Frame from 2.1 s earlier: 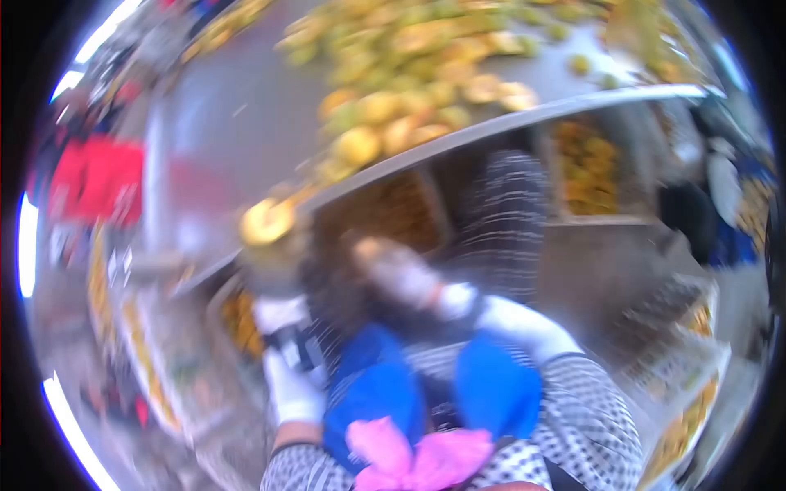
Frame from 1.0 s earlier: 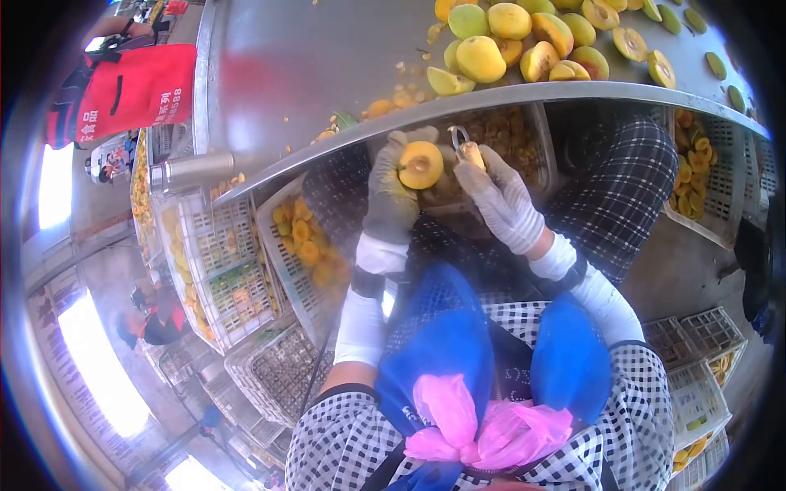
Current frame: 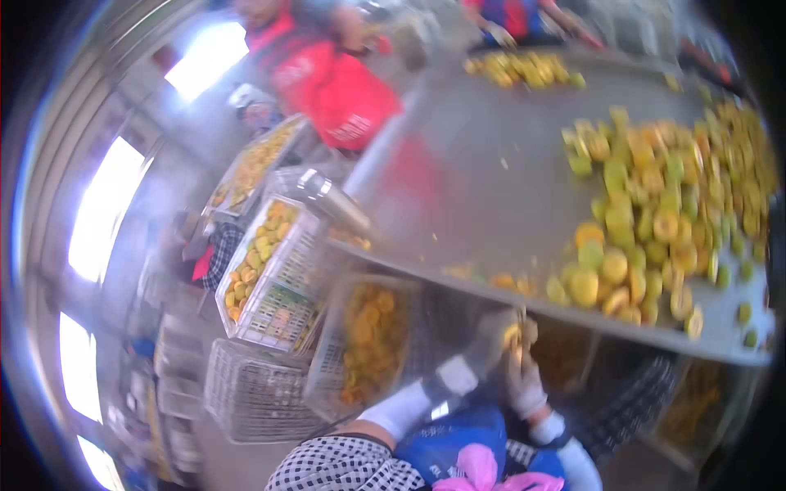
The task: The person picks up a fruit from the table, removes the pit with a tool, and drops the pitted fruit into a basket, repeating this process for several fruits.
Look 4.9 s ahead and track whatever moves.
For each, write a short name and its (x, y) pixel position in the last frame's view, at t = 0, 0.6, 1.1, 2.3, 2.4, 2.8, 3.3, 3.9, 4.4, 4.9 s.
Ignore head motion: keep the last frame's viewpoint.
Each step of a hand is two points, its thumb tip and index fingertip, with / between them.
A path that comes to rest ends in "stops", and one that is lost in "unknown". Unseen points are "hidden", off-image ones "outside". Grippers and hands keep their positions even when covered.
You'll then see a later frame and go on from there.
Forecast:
pitting tool with wooden handle: (518, 350) (516, 353) hidden (518, 362) (522, 356) (526, 346) (531, 338) (543, 352) (541, 344) (539, 352)
yellow peach half: (512, 335) (501, 345) (510, 342) (434, 320) hidden hidden hidden hidden hidden hidden
yellow-green peach half: (556, 292) (556, 292) (556, 292) (556, 292) (556, 292) (556, 292) (504, 301) (503, 340) (511, 359) (491, 332)
left hand: (516, 308)/(524, 317) (515, 316)/(525, 328) (518, 327)/(524, 324) (427, 305)/(443, 305) (407, 313)/(407, 304) (551, 294)/(555, 276) (502, 320)/(513, 275) (491, 315)/(516, 319) (523, 334)/(529, 336) (480, 303)/(509, 312)
right hand: (508, 357)/(506, 346) (497, 368)/(500, 355) (506, 351)/(486, 355) (526, 354)/(509, 380) (521, 346)/(512, 366) (523, 345)/(515, 356) (520, 346)/(510, 355) (518, 356)/(523, 349) (521, 350)/(528, 339) (533, 343)/(529, 349)

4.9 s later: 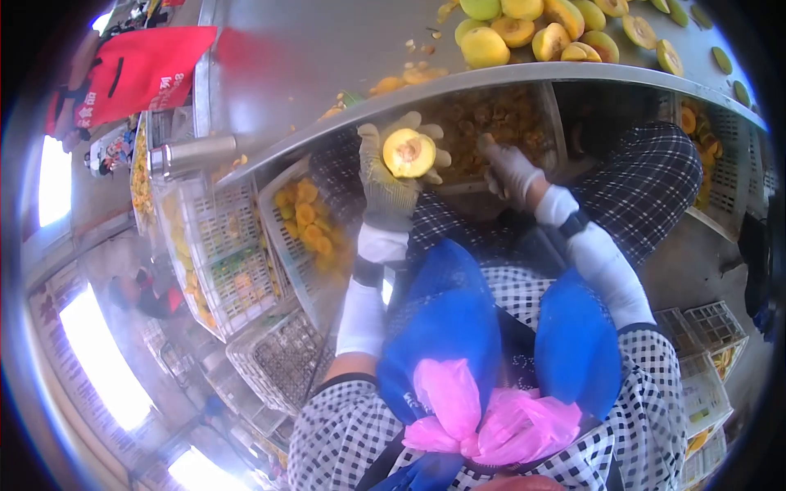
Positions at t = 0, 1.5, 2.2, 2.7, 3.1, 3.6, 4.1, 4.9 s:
pitting tool with wooden handle: (488, 144) (457, 152) (458, 197) (444, 217) (445, 196) (473, 156) (455, 153) (445, 178)
yellow-green peach half: (409, 152) (440, 144) (449, 152) (453, 172) (317, 210) hidden hidden hidden
green-skinned peach half: (480, 6) (480, 6) (480, 6) (480, 6) (480, 6) outside (363, 116) (440, 158)
left hand: (366, 130)/(415, 117) (429, 115)/(452, 110) (437, 127)/(444, 127) (435, 152)/(451, 145) (298, 207)/(303, 189) (468, 6)/outside (301, 92)/(384, 76) (425, 129)/(437, 127)
right hand: (473, 137)/(474, 145) (457, 154)/(449, 190) (458, 169)/(459, 214) (451, 186)/(450, 235) (457, 173)/(457, 222) (474, 138)/(471, 174) (460, 161)/(457, 191) (440, 182)/(433, 201)

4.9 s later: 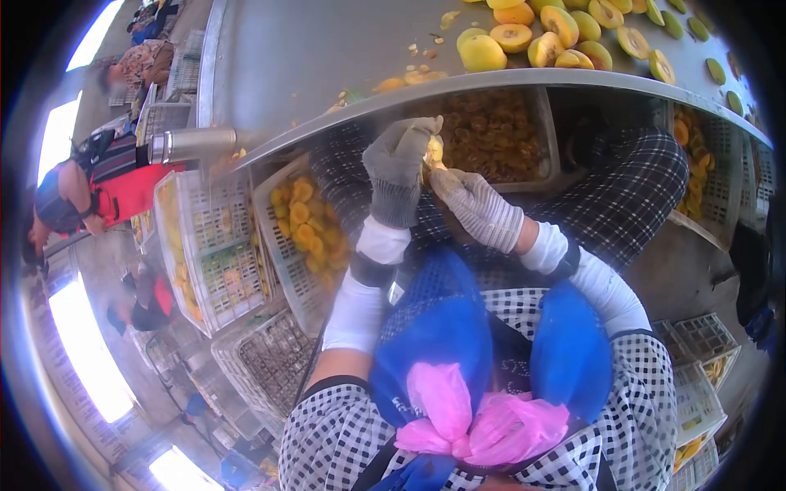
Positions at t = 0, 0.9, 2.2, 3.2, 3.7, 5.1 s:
pitting tool with wooden handle: (437, 171) (451, 176) (439, 171) (450, 177) (476, 144) (493, 120)
orange-yellow peach half: outside outside (419, 167) hidden hidden hidden
green-skinned peach half: outside outside outside outside hidden (492, 135)
left hand: (421, 123)/(432, 123) (327, 169)/(320, 158) (404, 117)/(429, 121) (311, 156)/(314, 157) outside (465, 113)/(467, 95)
right hand: (433, 173)/(426, 193) (453, 153)/(450, 198) (433, 188)/(437, 183) (455, 151)/(453, 199) (467, 167)/(460, 140) (486, 136)/(493, 114)

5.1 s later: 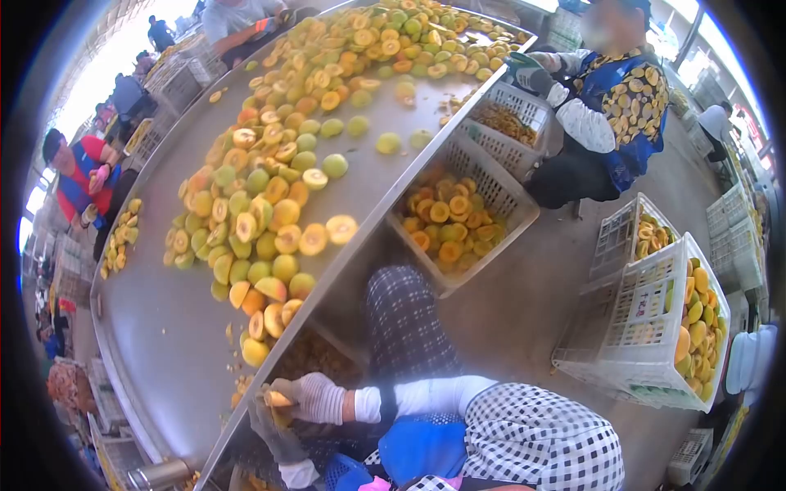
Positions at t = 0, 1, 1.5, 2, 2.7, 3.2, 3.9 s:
pitting tool with wooden handle: (278, 399) (286, 380) (274, 394) (278, 437) (277, 429) (286, 412) (290, 432)
green-skinned peach half: (278, 412) (296, 390) (249, 426) (243, 469) (230, 448) (250, 398) (249, 430)
left hand: (266, 404)/(263, 388) (285, 392)/(280, 380) (256, 411)/(254, 396) (245, 442)/(249, 426) (228, 432)/(250, 415) (251, 394)/(266, 389) (257, 405)/(259, 394)
right hand: (282, 409)/(275, 395) (291, 397)/(284, 390) (283, 407)/(277, 403) (282, 447)/(291, 443) (274, 438)/(283, 437) (277, 413)/(289, 430) (279, 416)/(298, 442)

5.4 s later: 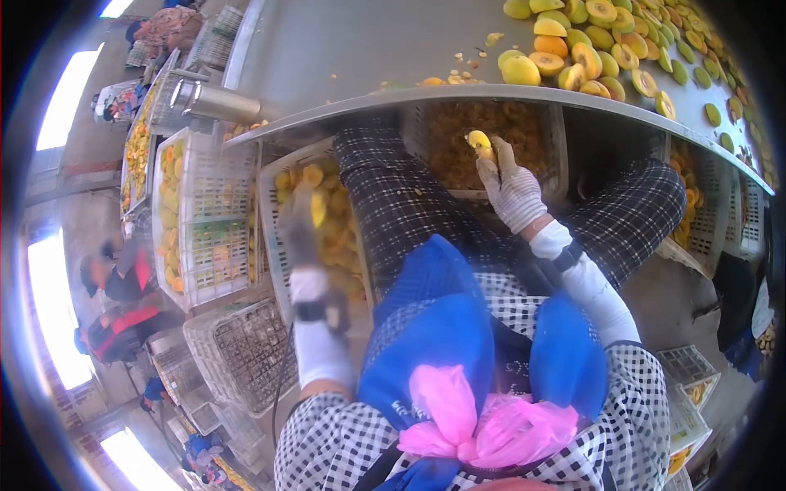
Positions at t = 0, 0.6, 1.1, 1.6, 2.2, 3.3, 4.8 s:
pitting tool with wooden handle: (485, 155) (498, 161) (497, 135) (470, 166) (471, 161) (476, 169) (450, 178)
large yellow peach half: (521, 71) (522, 60) (423, 88) (451, 157) (472, 143) hidden hidden
yellow-green peach half: (508, 60) (508, 60) (508, 60) (508, 60) (508, 60) (508, 60) (452, 135)
left hand: (314, 213)/(311, 197) (522, 65)/(502, 54) (384, 48)/(450, 60) (404, 101)/(471, 129) (467, 121)/(463, 107) (315, 182)/(313, 167) (432, 92)/(457, 101)
right hand: (485, 162)/(489, 155) (494, 162)/(509, 169) (494, 148)/(496, 152) (462, 181)/(473, 176) (464, 167)/(459, 175) (481, 145)/(474, 186) (460, 152)/(452, 187)

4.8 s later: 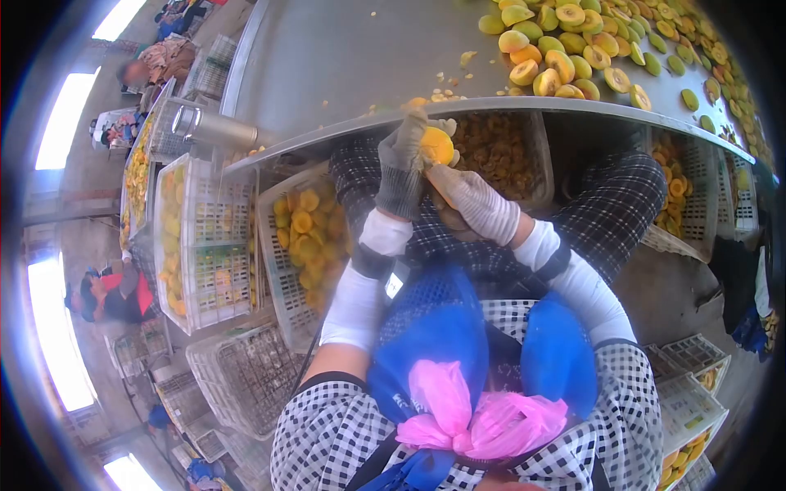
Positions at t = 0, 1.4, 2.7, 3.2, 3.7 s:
pitting tool with wooden handle: (435, 184) (461, 149) (476, 141) (489, 134) (478, 145)
yellow-green peach half: (491, 25) (413, 92) (454, 151) (467, 137) (451, 134)
left hand: (413, 108)/(437, 116) (378, 83)/(408, 76) (429, 100)/(465, 120) (448, 107)/(474, 120) (428, 104)/(442, 104)
right hand: (441, 159)/(437, 193) (462, 156)/(455, 169) (456, 158)/(462, 136) (468, 144)/(478, 125) (460, 160)/(464, 154)

